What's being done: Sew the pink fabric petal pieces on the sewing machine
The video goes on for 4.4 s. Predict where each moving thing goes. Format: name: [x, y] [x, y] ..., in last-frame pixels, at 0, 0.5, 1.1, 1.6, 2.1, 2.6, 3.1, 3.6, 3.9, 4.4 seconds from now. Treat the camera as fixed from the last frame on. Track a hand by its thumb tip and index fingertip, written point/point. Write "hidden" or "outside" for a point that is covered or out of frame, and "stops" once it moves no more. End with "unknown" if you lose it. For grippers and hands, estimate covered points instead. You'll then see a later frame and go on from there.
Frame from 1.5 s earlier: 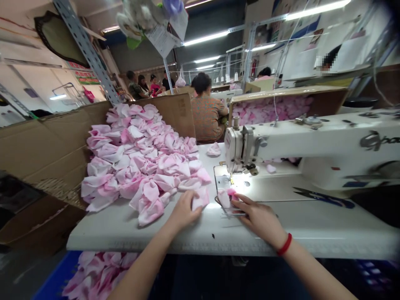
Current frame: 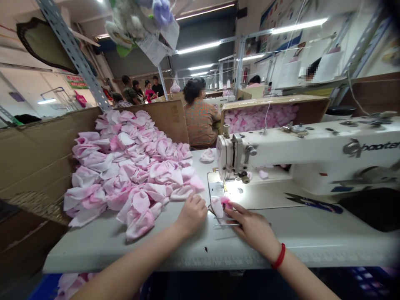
pink and white fabric petal assembly: [221, 206] [220, 205] [225, 200] [219, 200] [220, 200] [221, 203] [227, 196] stops
small pale pink fabric petal: hidden [203, 217] [220, 191] [218, 192] [219, 189] [219, 186] [219, 185] [222, 183] [222, 183] [221, 186]
metal tweezers: [226, 224] [226, 224] [226, 224] [226, 224] [226, 224] [226, 224] [228, 221] [230, 217] [231, 217] [237, 191]
left hand: [203, 207]/[208, 212] [199, 221]/[211, 218] [227, 199]/[228, 199] [217, 190]/[223, 191] [218, 187]/[221, 187] [221, 182]/[228, 183] [227, 194]/[229, 195] [230, 190]/[231, 192] [230, 190]/[231, 193] [224, 198]/[230, 195]
right hand: [237, 221]/[225, 210] [237, 223]/[225, 210] [232, 219]/[224, 207] [230, 211]/[224, 204] [228, 217]/[220, 205] [230, 218]/[221, 204] [234, 212]/[227, 204] [233, 213]/[230, 209] [233, 214]/[230, 209] [245, 191]/[246, 196]

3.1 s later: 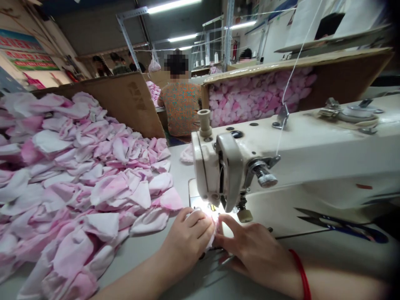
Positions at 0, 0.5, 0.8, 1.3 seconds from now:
metal tweezers: [217, 276] [220, 271] [222, 270] [229, 218]
left hand: [214, 234]/[217, 229] [218, 226]/[220, 224] [218, 225]/[221, 225] [209, 236]/[218, 226]
right hand: [225, 258]/[215, 242] [225, 260]/[219, 247] [225, 261]/[219, 247] [241, 216]/[243, 221]

